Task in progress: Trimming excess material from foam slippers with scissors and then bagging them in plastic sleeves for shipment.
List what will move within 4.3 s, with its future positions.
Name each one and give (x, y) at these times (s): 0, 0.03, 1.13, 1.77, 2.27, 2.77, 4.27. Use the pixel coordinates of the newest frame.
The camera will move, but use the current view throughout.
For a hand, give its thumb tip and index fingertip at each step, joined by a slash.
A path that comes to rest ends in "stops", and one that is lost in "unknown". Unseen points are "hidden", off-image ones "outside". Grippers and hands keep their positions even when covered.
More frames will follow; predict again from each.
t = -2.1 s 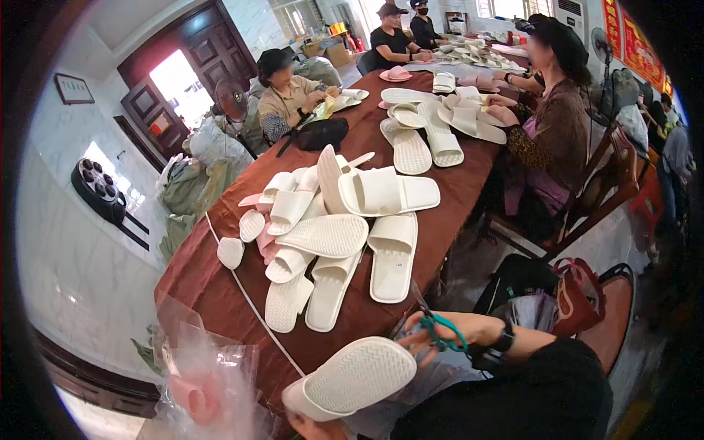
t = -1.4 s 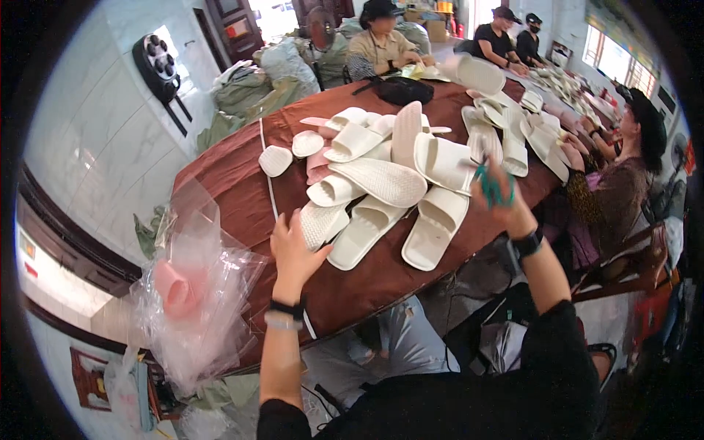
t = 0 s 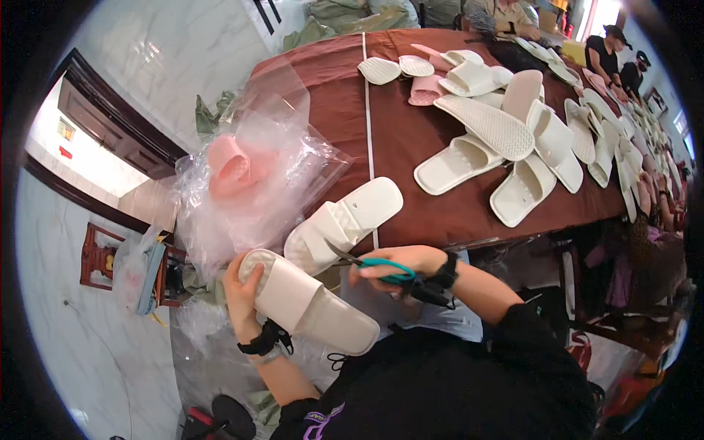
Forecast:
teal-handled scissors: (376, 267) (382, 267) (469, 275) (495, 278) (512, 280) (582, 167) (468, 196)
white foam slipper: (308, 302) (307, 301) (315, 248) (402, 285) (399, 256) (587, 56) hidden
white foam slipper: (343, 223) (343, 223) (461, 225) (464, 321) (465, 260) (613, 83) hidden
white foam slipper: (456, 165) (456, 165) (456, 165) (456, 165) (456, 165) (456, 166) (343, 240)
white foam slipper: (523, 189) (523, 189) (523, 189) (523, 189) (523, 189) (523, 189) (462, 243)
left hand: (260, 264)/(253, 254) (259, 264)/(251, 254) (251, 279)/(246, 270) (362, 256)/(372, 246) (349, 247)/(363, 231) (454, 165)/(438, 141) (293, 252)/(308, 226)
right hand: (362, 277)/(362, 292) (370, 277)/(366, 290) (504, 208)/(476, 198) (453, 286)/(433, 296) (493, 278)/(491, 262) (593, 146)/(572, 151) (465, 221)/(467, 184)

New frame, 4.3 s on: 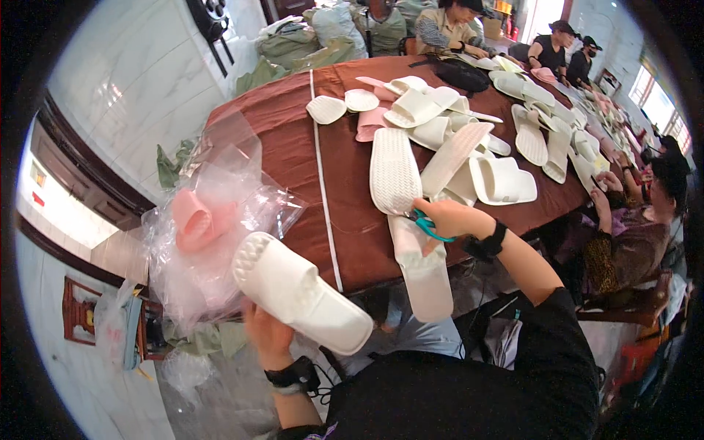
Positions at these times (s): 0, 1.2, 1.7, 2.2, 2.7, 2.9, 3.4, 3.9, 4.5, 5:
teal-handled scissors: (424, 223) (506, 297) (478, 298) (526, 186) (419, 251) (394, 228) (349, 311) (511, 213) (466, 276) (505, 270)
white foam slipper: (303, 291) (343, 285) (433, 283) (537, 85) hidden hidden hidden hidden hidden hidden
white foam slipper: (424, 269) (425, 291) (453, 295) (552, 88) hidden hidden hidden hidden hidden hidden
white foam slipper: (394, 170) (394, 170) (394, 170) (391, 157) (351, 118) (328, 149) (214, 166) (253, 294) (336, 287) (393, 249)
white foam slipper: (456, 189) (456, 189) (456, 189) (456, 189) (456, 189) (456, 189) (343, 256) (430, 210) (408, 266) (461, 247)
left hand: (262, 303)/(272, 275) (325, 297)/(341, 268) (317, 291)/(331, 264) (402, 194)/(402, 167) (331, 93)/(337, 74) (290, 130)/(298, 107) (177, 182)/(166, 172) (170, 315)/(167, 305) (289, 291)/(291, 275) (229, 306)/(239, 314)
right hand: (424, 248)/(421, 212) (506, 284)/(488, 261) (459, 306)/(457, 284) (530, 170)/(500, 169) (427, 233)/(376, 255) (404, 196)/(348, 241) (349, 319)/(337, 297) (505, 195)/(499, 178) (448, 269)/(453, 252) (497, 255)/(498, 246)

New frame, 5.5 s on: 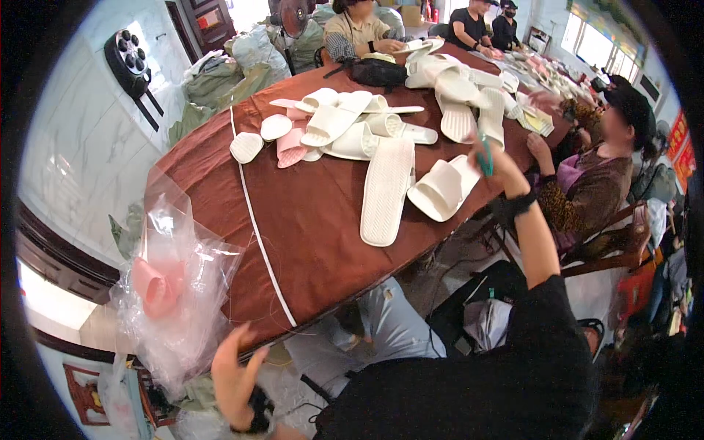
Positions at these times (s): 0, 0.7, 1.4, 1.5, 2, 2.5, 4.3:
teal-handled scissors: (484, 156) (409, 270) (335, 281) (334, 284) (330, 296) (334, 296) hidden
white double-strap foam slipper: (387, 189) (348, 201) (259, 244) (254, 246) (256, 248) (234, 254) (302, 303)
white double-strap foam slipper: (443, 188) (443, 188) (443, 188) (443, 188) (443, 188) (443, 188) (388, 287)
left hand: (264, 352)/(246, 330) (338, 238)/(327, 200) (262, 299)/(239, 260) (258, 300)/(234, 262) (257, 304)/(234, 266) (248, 307)/(226, 273) (263, 356)/(296, 325)
right hand: (472, 135)/(464, 145) (413, 253)/(372, 279) (336, 247)/(297, 300) (333, 249)/(294, 304) (315, 275)/(301, 314) (317, 292)/(314, 308) (395, 261)/(368, 253)

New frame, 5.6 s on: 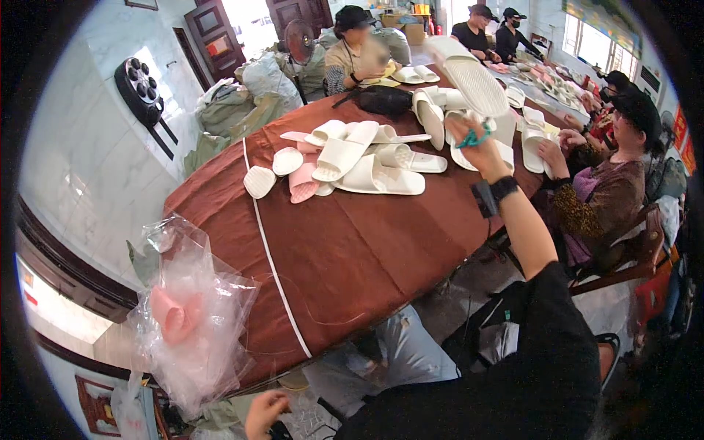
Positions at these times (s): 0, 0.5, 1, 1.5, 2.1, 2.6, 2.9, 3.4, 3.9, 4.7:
teal-handled scissors: (473, 134) (365, 219) (404, 292) (364, 295) (357, 231) (462, 276) (396, 344) (440, 332) (462, 314) (487, 290)
white foam slipper: (380, 178) (365, 223) (347, 335) (329, 364) (285, 412) (306, 344) (291, 367) (304, 367) (336, 364) (499, 243)
white foam slipper: (345, 151) (349, 148) (319, 271) (319, 271) (314, 225) (433, 223) (367, 309) (406, 307) (425, 319) (500, 231)
left hand: (287, 401)/(289, 400) (271, 387)/(268, 377) (306, 342)/(292, 325) (290, 370)/(278, 352) (247, 434)/(240, 416) (272, 381)/(260, 361) (287, 382)/(277, 359) (284, 382)/(276, 360) (322, 373)/(314, 348) (280, 319)/(262, 309)
right hand: (471, 117)/(458, 117) (361, 222)/(361, 205) (387, 303)/(396, 308) (354, 316)/(363, 308) (340, 225)/(334, 219) (460, 250)/(436, 235) (389, 335)/(374, 310) (421, 336)/(416, 316) (412, 353)/(403, 331) (499, 275)/(484, 264)

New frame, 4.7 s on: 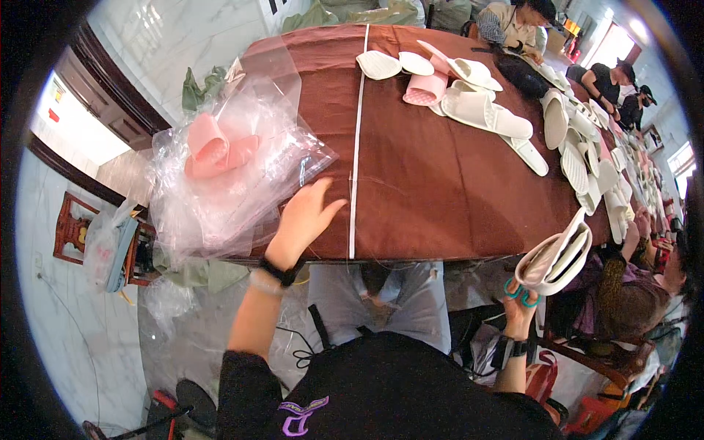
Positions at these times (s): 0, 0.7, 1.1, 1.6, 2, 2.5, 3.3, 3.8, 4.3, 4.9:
teal-handled scissors: (521, 291) (539, 281) (563, 265) (513, 127) (467, 151) (487, 272) (423, 186) (524, 235) (456, 317) (503, 299)
white foam slipper: (556, 260) (570, 231) (580, 191) hidden hidden hidden hidden hidden hidden hidden
white foam slipper: (561, 251) (574, 218) (584, 177) hidden hidden hidden hidden hidden hidden hidden
white foam slipper: (486, 112) (486, 112) (486, 112) (469, 115) (462, 160) (392, 279) (359, 301) (292, 250) (352, 253) (386, 257)
white foam slipper: (475, 75) (475, 75) (475, 75) (475, 75) (492, 97) (426, 183) (403, 193) (521, 169) (450, 264) (456, 267)
left hand: (339, 202)/(324, 183) (295, 320)/(291, 320) (292, 263)/(290, 258) (296, 301)/(290, 291) (344, 246)/(342, 226) (356, 253)/(347, 230) (312, 274)/(308, 257) (220, 278)/(217, 264) (320, 240)/(335, 228) (349, 238)/(364, 227)
right hand: (539, 286)/(532, 268) (551, 277)/(546, 261) (575, 243)/(568, 235) (510, 124)/(512, 118) (460, 157)/(468, 142) (468, 271)/(465, 273) (405, 192)/(420, 170) (537, 199)/(543, 205) (438, 316)/(440, 282) (494, 288)/(481, 271)

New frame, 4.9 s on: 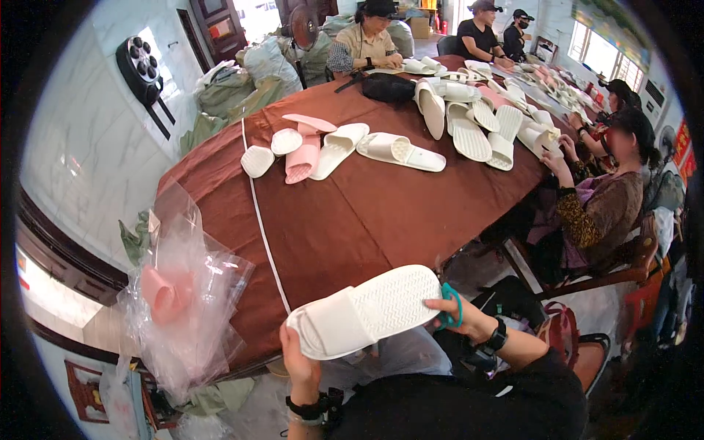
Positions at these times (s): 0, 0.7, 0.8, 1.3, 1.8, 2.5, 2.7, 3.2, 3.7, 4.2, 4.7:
teal-handled scissors: (449, 305) (392, 151) (388, 155) (430, 217) (421, 224) (381, 264) (359, 262) (372, 247) (451, 226) (437, 306) (448, 272)
white foam slipper: (401, 152) (401, 151) (394, 161) (409, 259) (354, 249) (354, 249) (354, 249) (355, 250) (362, 229) (350, 328) (389, 300)
white foam slipper: (339, 150) (339, 150) (339, 150) (354, 263) (318, 289) (319, 296) (320, 297) (322, 304) (323, 302) (326, 356) (341, 324)
left hand: (286, 328)/(295, 312) (294, 343)/(289, 329) (289, 347)/(283, 334) (333, 290)/(315, 266) (307, 289)/(302, 283) (306, 306)/(302, 296) (306, 307)/(302, 297) (318, 329)/(297, 308) (311, 361)/(308, 348) (282, 358)/(289, 349) (287, 339)/(297, 326)
right hand: (431, 303)/(418, 292) (378, 152)/(392, 139) (374, 156)/(387, 143) (421, 241)/(415, 224) (407, 211)/(397, 228) (356, 261)/(376, 288) (332, 260)/(352, 282) (389, 258)/(363, 233) (400, 212)/(389, 185) (411, 297)/(392, 287) (428, 273)/(421, 271)

